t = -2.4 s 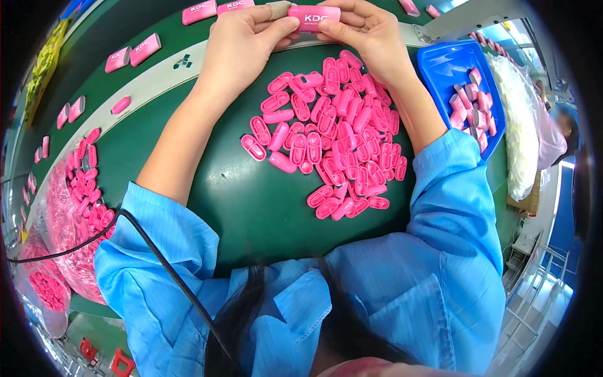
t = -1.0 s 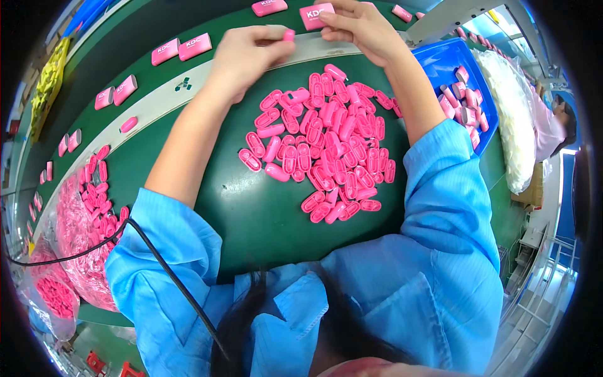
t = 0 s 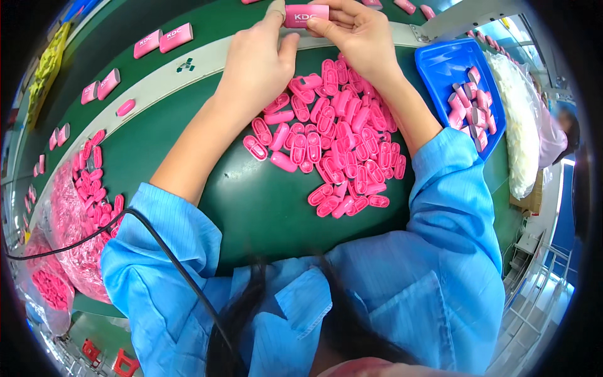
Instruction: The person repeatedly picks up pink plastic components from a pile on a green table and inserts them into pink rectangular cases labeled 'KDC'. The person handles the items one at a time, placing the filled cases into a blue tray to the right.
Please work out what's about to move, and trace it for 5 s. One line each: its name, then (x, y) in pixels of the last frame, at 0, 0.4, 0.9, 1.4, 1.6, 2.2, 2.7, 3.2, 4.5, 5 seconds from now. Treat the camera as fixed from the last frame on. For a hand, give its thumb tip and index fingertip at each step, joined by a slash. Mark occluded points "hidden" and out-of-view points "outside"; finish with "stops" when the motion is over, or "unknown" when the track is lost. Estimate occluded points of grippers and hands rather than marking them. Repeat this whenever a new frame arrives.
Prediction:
pink KDC case: (306, 16) outside outside stops
pink KDC case: hidden hidden (363, 5) (347, 10) (330, 22) (315, 24) (313, 13) (160, 38) stops
pink oval plastic cap: hidden hidden (305, 54) (310, 62) (308, 56) (290, 23) (290, 12) hidden hidden hidden
pink oval plastic cap: hidden hidden hidden hidden hidden hidden hidden (312, 69) (288, 19) (285, 16)
left hand: (291, 38)/(279, 11) (315, 81)/(314, 64) (292, 40)/(309, 29) (302, 67)/(308, 54) (307, 63)/(308, 48) (294, 31)/(286, 19) (304, 46)/(290, 10) (303, 70)/(309, 53) (292, 27)/(289, 13) (291, 32)/(284, 12)
right hand: (310, 22)/(306, 8) outside outside/(357, 1) (337, 4)/(336, 7) (324, 22)/(317, 17) (320, 25)/(313, 14) (319, 21)/(313, 7) outside (316, 27)/(312, 12) (314, 25)/(309, 10)

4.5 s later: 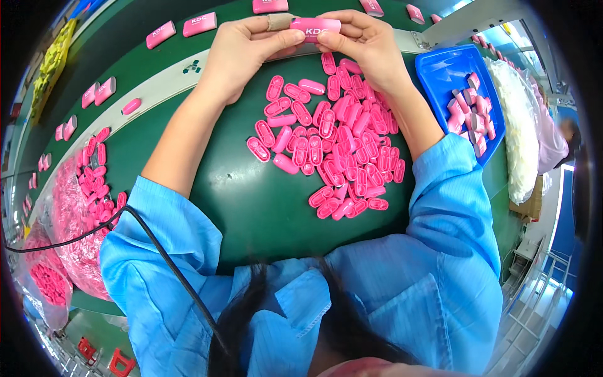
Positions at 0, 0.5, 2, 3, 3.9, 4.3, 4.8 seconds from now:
pink KDC case: (318, 29) (315, 26) (212, 24) stops
pink KDC case: hidden hidden (327, 35) outside (260, 4) stops
pink KDC case: hidden hidden hidden hidden (324, 30) (321, 32) (301, 11)
pink oval plastic cap: hidden hidden hidden (345, 56) (299, 24) (296, 27) hidden
left hand: (300, 34)/(297, 20) (298, 39)/(292, 19) (306, 40)/(302, 22) (325, 13)/outside (303, 32)/(300, 26) (301, 42)/(285, 19) (311, 67)/(306, 38)
right hand: (322, 34)/(319, 19) (321, 32)/(316, 17) (330, 36)/(324, 23) (313, 2)/outside (325, 32)/(317, 23) (323, 36)/(316, 20) (302, 15)/(302, 10)

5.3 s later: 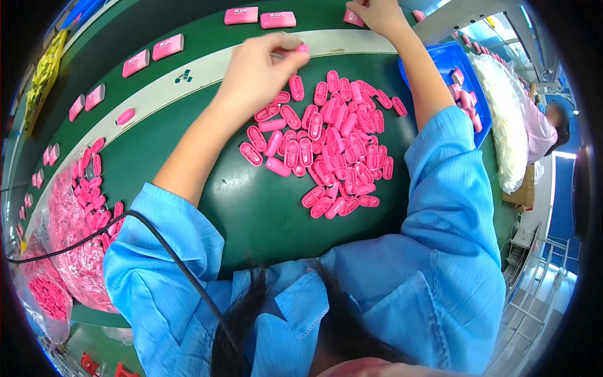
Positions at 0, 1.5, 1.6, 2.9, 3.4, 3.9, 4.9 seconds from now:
pink KDC case: (355, 17) (302, 5) (272, 15) stops
pink KDC case: hidden (371, 11) (368, 12) (309, 39) (308, 38) (285, 17) (209, 36)
pink KDC case: hidden hidden hidden hidden hidden (379, 9) (314, 40)
pink oval plastic cap: (297, 88) (297, 88) (303, 89) (283, 35) (284, 37) hidden hidden
left hand: (305, 57)/(299, 48) (289, 68)/(304, 55) (299, 77)/(316, 67) (286, 43)/(282, 30) (294, 60)/(285, 32) (256, 66)/(270, 40) (290, 46)/(284, 37)
right hand: (348, 6)/(356, 1) (305, 1)/outside outside (309, 40)/(303, 34) (310, 42)/(306, 30) (290, 15)/(292, 12) (313, 43)/(305, 36)

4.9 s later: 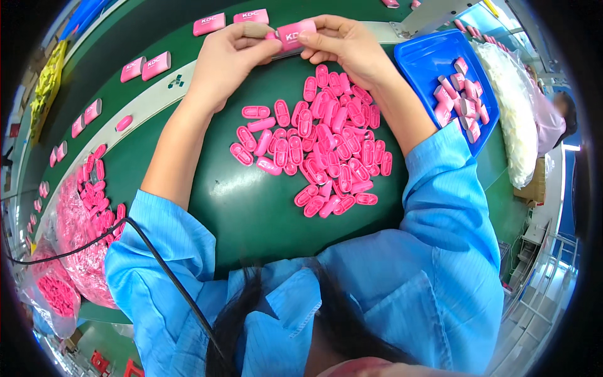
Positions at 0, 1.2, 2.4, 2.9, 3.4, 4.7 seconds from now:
pink KDC case: (297, 34) (287, 38) (246, 11) stops
pink KDC case: hidden hidden (350, 2) (297, 21) (289, 32) (210, 29)
pink oval plastic cap: hidden hidden (286, 65) (265, 39) (266, 29) hidden
left hand: (276, 42)/(272, 34) (275, 42)/(268, 28) (279, 55)/(279, 50) (267, 44)/(266, 32) (265, 38)/(263, 26) (290, 90)/(294, 77)
right hand: (302, 37)/(295, 30) (301, 43)/(298, 27) outside (305, 21)/(299, 18) (295, 37)/(290, 26) outside

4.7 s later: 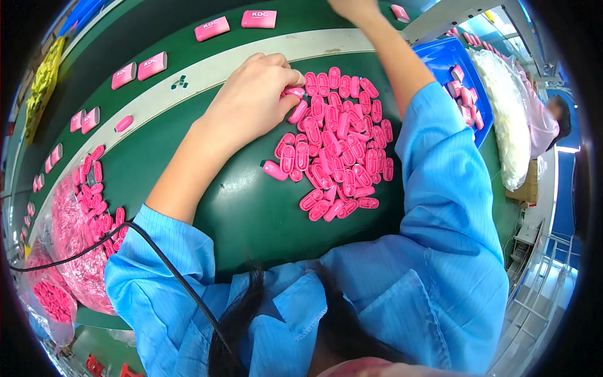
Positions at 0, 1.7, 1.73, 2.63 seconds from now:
pink KDC case: hidden (295, 29) (294, 22) (288, 9)
pink KDC case: hidden (380, 10) (380, 10) (310, 32)
pink oval plastic cap: (293, 92) (277, 31) (277, 23) hidden
left hand: (295, 95)/(299, 82) (276, 54)/(270, 28) (276, 53)/(273, 27) (283, 46)/(281, 35)
right hand: outside (300, 31)/(299, 20) (298, 24)/(298, 15) (319, 28)/(311, 27)

